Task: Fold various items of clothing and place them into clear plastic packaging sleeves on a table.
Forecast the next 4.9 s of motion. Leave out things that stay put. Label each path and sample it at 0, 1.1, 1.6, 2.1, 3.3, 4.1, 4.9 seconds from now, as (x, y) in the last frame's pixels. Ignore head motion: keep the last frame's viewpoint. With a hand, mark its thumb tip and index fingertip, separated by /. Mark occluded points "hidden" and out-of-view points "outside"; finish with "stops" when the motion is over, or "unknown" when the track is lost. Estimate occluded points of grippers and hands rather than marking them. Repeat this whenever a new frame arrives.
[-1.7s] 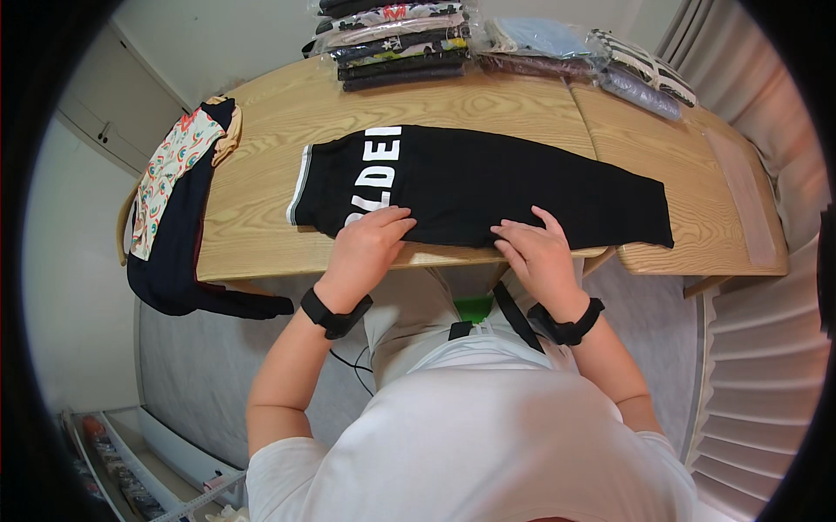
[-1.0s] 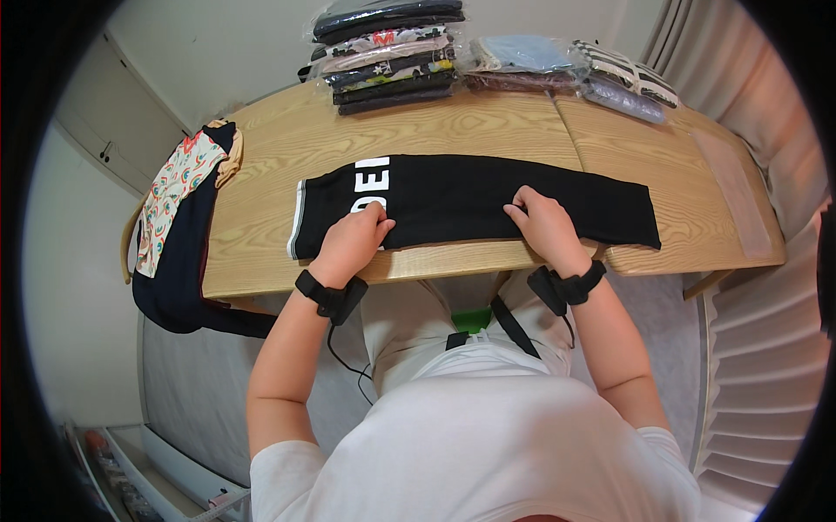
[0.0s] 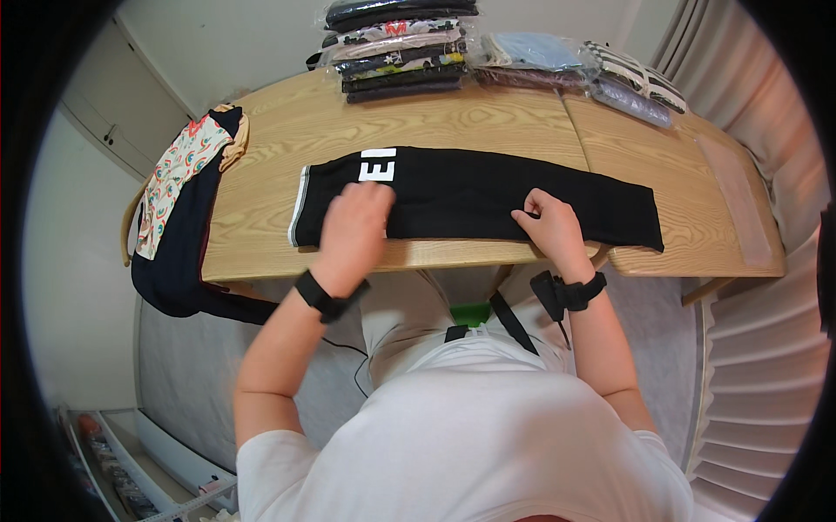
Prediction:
black garment with white lettering: (470, 194) (483, 192) (488, 192) (434, 193) (426, 195) (453, 181) (508, 189)
left hand: (391, 221)/(389, 208) (494, 259)/(498, 221) unknown
right hand: (517, 214)/(532, 213) (649, 215)/(649, 212) (657, 205)/(647, 196) (500, 214)/(492, 189) (486, 223)/(463, 197) (457, 234)/(453, 207) (468, 263)/(472, 241)

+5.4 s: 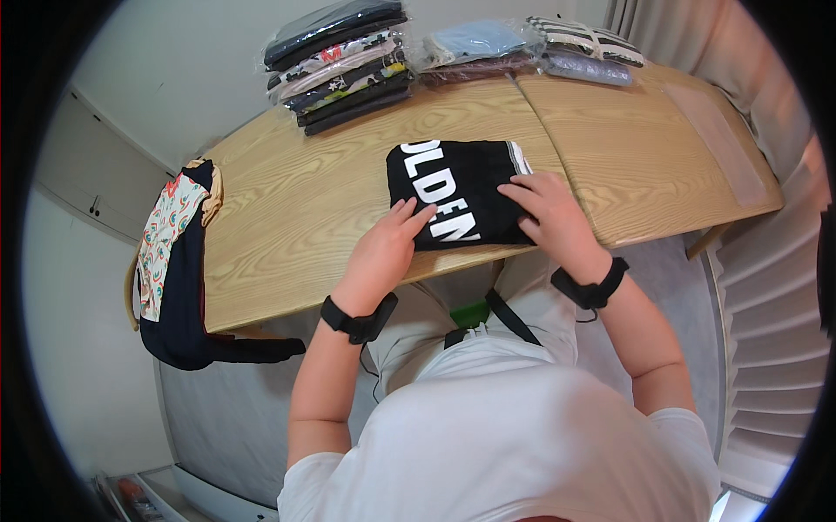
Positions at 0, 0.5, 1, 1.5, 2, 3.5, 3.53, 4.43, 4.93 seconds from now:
black garment with white lettering: (462, 192) (464, 197) (426, 192) (419, 199) (417, 205) (361, 257) (365, 253) (561, 271) (717, 304)
clear plastic sleeve: (718, 141) (718, 141) (718, 141) (736, 154) (726, 141) (519, 215) (518, 209) (587, 187) (573, 191)
left hand: (408, 242)/(433, 210) (442, 237)/(448, 173) (398, 234)/(393, 166) (394, 245)/(379, 173) (395, 252)/(379, 179) (321, 252)/(297, 237) (324, 251)/(302, 237) (535, 302)/(534, 224) (555, 285)/(578, 261)
right hand: (528, 222)/(506, 191) (518, 251)/(511, 196) (709, 192)/(713, 177) (735, 201)/(736, 200) (743, 167)/(744, 170) (521, 243)/(515, 228) (528, 253)/(524, 226) (630, 264)/(580, 236) (750, 335)/(741, 306)

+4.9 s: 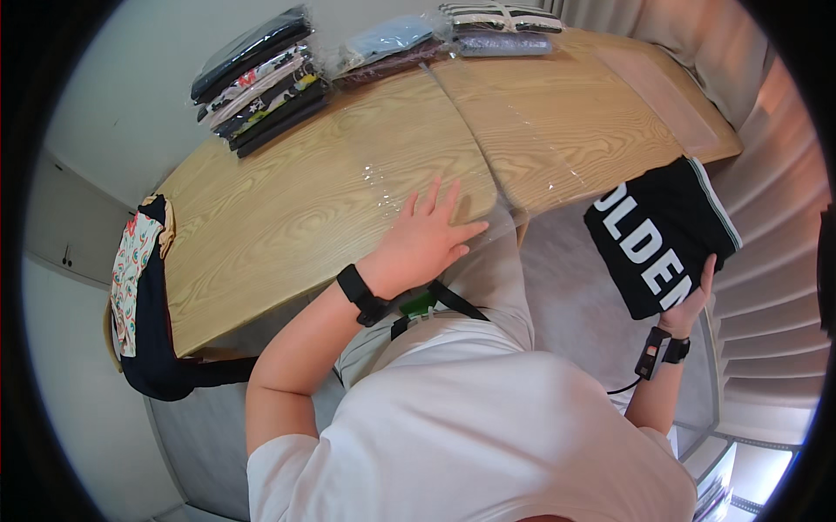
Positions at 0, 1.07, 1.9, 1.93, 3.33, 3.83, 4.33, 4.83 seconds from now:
black garment with white lettering: (662, 235) (493, 248) (490, 214) (490, 210) (396, 138) (399, 131) (352, 152) (352, 152)
clear plastic sleeve: (457, 150) (444, 124) (449, 144) (447, 142) (411, 187) (399, 190) (372, 206) (393, 211)
left hand: (459, 246)/(477, 216) (416, 215)/(431, 160) (420, 247)/(468, 209) (422, 249)/(469, 212) (369, 300)/(377, 261) (361, 307)/(367, 268) (323, 333)/(318, 296) (319, 268)/(328, 227)
right hand: (712, 258)/(691, 231) (535, 206)/(490, 221) (523, 169)/(497, 182) (524, 167)/(497, 179) (413, 146)/(399, 142) (413, 146)/(402, 141) (370, 226)/(359, 216) (500, 194)/(476, 161)

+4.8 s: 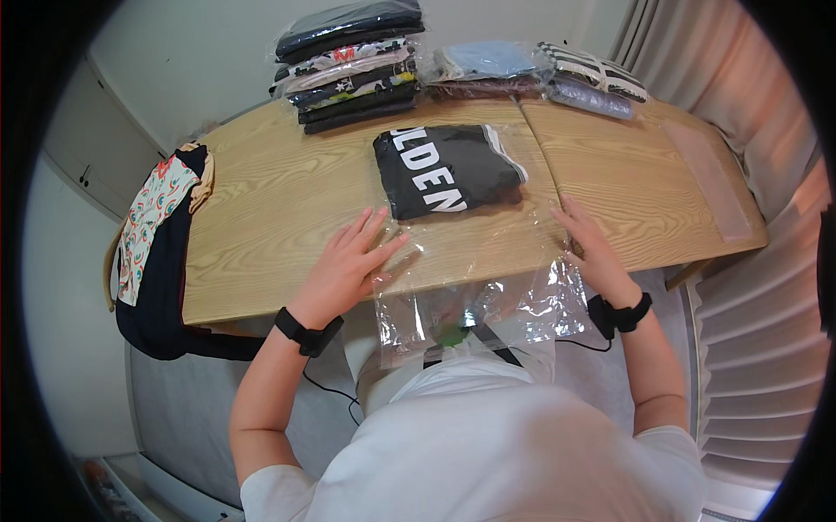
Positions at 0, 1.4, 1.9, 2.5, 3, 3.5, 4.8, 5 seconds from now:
black garment with white lettering: (447, 170) (430, 229) (427, 210) (431, 218) (429, 220) (430, 220) (425, 232) (422, 227)
clear plastic sleeve: (468, 238) (427, 183) (435, 214) (444, 243) (438, 229) (439, 223) (426, 233) (429, 227)
left hand: (378, 273)/(401, 236) (277, 118)/(304, 121) (335, 245)/(360, 261) (332, 252)/(361, 280) (340, 238)/(358, 265) (336, 235)/(359, 267) (338, 258)/(342, 287) (334, 254)/(337, 269)
right hand: (567, 246)/(555, 211) (545, 88)/(527, 99) (539, 218)/(525, 233) (546, 244)/(540, 251) (526, 220)/(520, 211) (558, 196)/(544, 211) (525, 240)/(528, 226) (444, 247)/(439, 219)

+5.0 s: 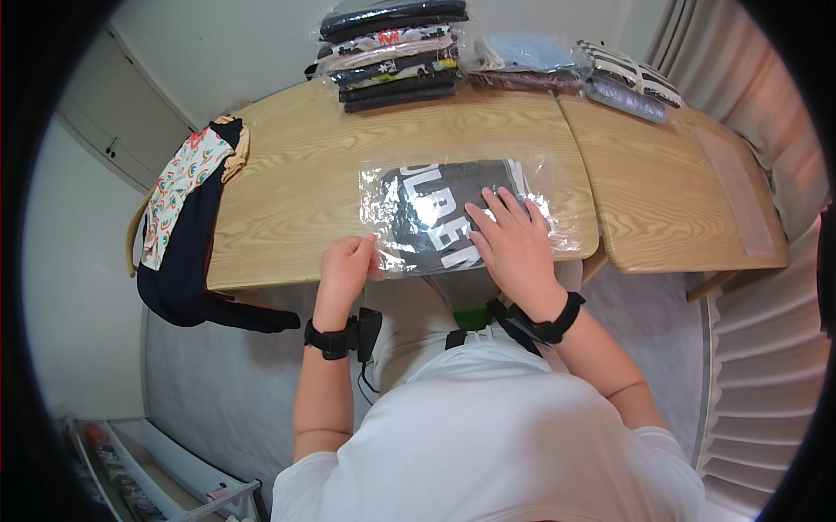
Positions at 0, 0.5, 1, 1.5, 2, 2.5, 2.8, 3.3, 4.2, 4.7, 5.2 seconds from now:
black garment with white lettering: (457, 215) (455, 216) (455, 211) (462, 214) (463, 210) (459, 217) (461, 212) (468, 214) (432, 187) (462, 167) (462, 207)
clear plastic sleeve: (465, 215) (467, 213) (464, 212) (464, 212) (465, 214) (464, 218) (463, 210) (469, 215) (435, 189) (466, 172) (466, 210)
left hand: (369, 234)/(370, 249) (460, 256)/(463, 200) (463, 257)/(464, 202) (447, 254)/(457, 213) (439, 252)/(452, 214) (443, 255)/(453, 216) (427, 246)/(441, 202) (393, 274)/(404, 242) (354, 238)/(349, 211) (372, 199)/(365, 201) (436, 255)/(440, 209)
right hand: (478, 236)/(476, 209) (475, 234)/(470, 206) (476, 235)/(470, 209) (490, 233)/(480, 212) (495, 231)/(482, 211) (496, 235)/(484, 216) (503, 231)/(493, 201) (542, 265)/(545, 222) (508, 201)/(510, 191) (555, 165)/(555, 174) (498, 241)/(493, 205)

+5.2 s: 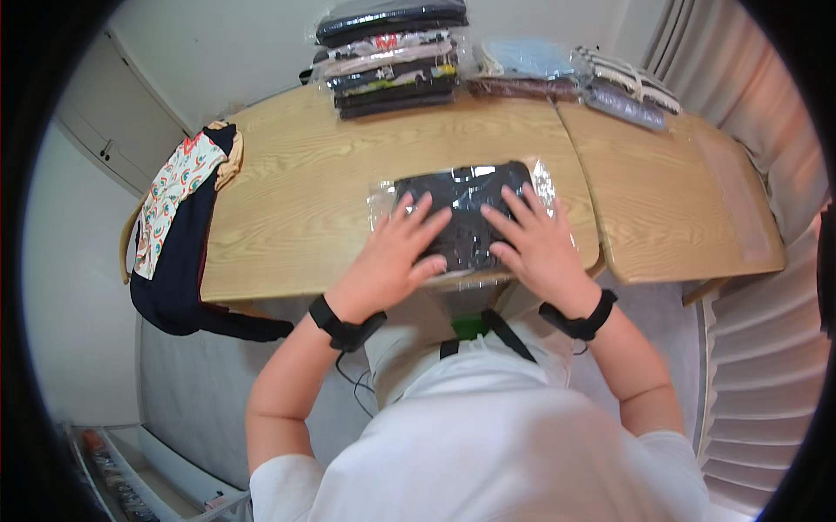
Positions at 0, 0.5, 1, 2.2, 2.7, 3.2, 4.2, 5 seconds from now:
black garment with white lettering: (464, 215) (466, 215) (470, 220) (565, 18) (528, 42) (521, 47) stops
clear plastic sleeve: (466, 217) (468, 218) (473, 220) (569, 19) (527, 43) (521, 48) stops
white rainbow-print shirt: (172, 189) (172, 189) (172, 189) (172, 189) (172, 189) (172, 189) (168, 193) (224, 147)
left hand: (435, 264)/(440, 216) (442, 272)/(451, 228) (403, 292)/(425, 252) (370, 256)/(348, 229) (374, 253)/(358, 232) (373, 247)/(356, 226) (187, 188)/(184, 184) unknown
right hand: (499, 249)/(494, 212) (495, 248)/(497, 216) (491, 310)/(483, 299) (593, 27)/(587, 30) (548, 56)/(538, 71) (586, 64)/(579, 68) (580, 223)/(578, 226) (465, 270)/(478, 202)

